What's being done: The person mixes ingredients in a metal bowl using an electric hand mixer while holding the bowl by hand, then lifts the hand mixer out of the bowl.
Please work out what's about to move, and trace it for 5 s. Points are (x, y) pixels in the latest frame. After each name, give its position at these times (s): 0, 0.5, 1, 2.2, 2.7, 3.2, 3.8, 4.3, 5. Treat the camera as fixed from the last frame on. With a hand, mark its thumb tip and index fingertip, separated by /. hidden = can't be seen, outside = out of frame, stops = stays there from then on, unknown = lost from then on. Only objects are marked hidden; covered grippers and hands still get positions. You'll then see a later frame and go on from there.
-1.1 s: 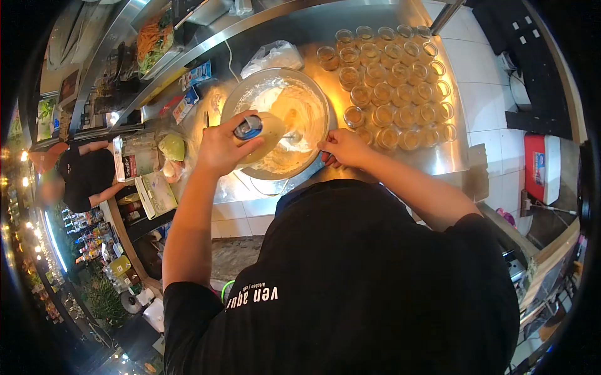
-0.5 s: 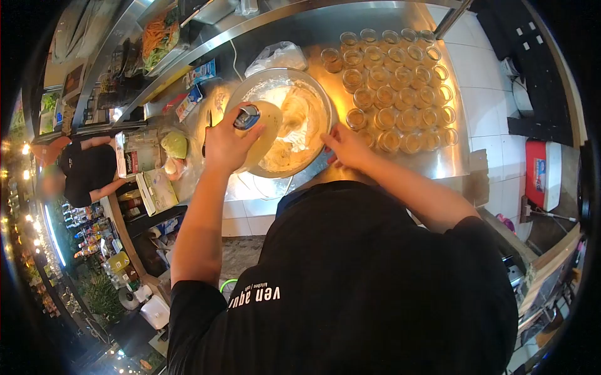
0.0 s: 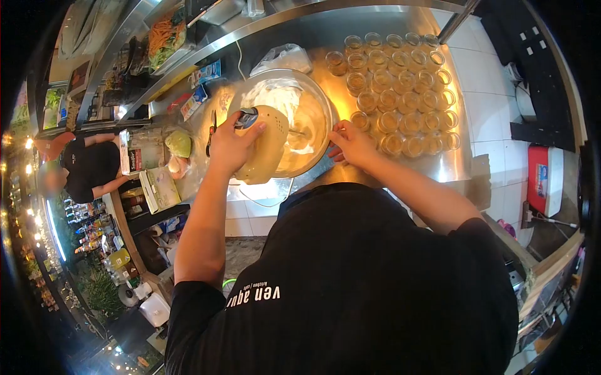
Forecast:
cream electric hand mixer: (260, 137) (263, 133) (259, 141) (259, 150) (263, 127) (265, 122) (263, 131) (262, 120) (267, 112)
left hand: (264, 126)/(242, 115) (266, 118)/(247, 111) (265, 130)/(246, 118) (265, 140)/(248, 129) (273, 125)/(253, 108) (272, 120)/(255, 100) (273, 132)/(257, 111) (270, 119)/(254, 99) (275, 101)/(254, 87)
right hand: (328, 135)/(331, 139) (321, 145)/(325, 148) (324, 139)/(332, 138) (332, 140)/(339, 134) (334, 139)/(338, 144) (332, 145)/(335, 150) (331, 144)/(334, 149) stops

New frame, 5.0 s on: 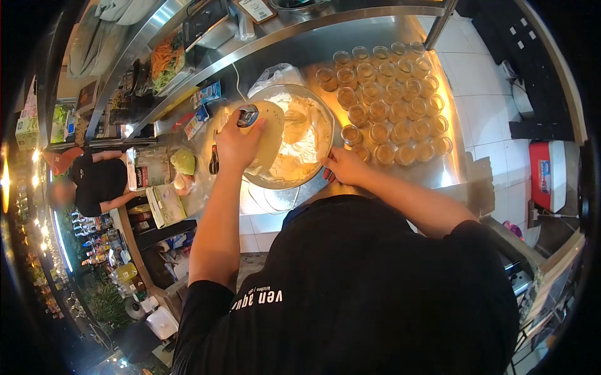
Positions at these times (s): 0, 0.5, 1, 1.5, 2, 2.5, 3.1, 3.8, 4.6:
cream electric hand mixer: (260, 129) (249, 161) (264, 142) (254, 147) (251, 162) (263, 135) (242, 154) (276, 132) (254, 145)
left hand: (266, 119)/(248, 107) (258, 158)/(244, 141) (271, 145)/(260, 123) (261, 147)/(248, 129) (258, 158)/(244, 140) (266, 131)/(252, 119) (243, 151)/(230, 141) (284, 132)/(271, 117) (248, 136)/(244, 132)
right hand: (322, 159)/(324, 164) (322, 160)/(325, 165) (323, 157)/(325, 162) (320, 159)/(326, 165) (325, 157)/(334, 156) (317, 166)/(323, 161) (330, 148)/(339, 119) stops

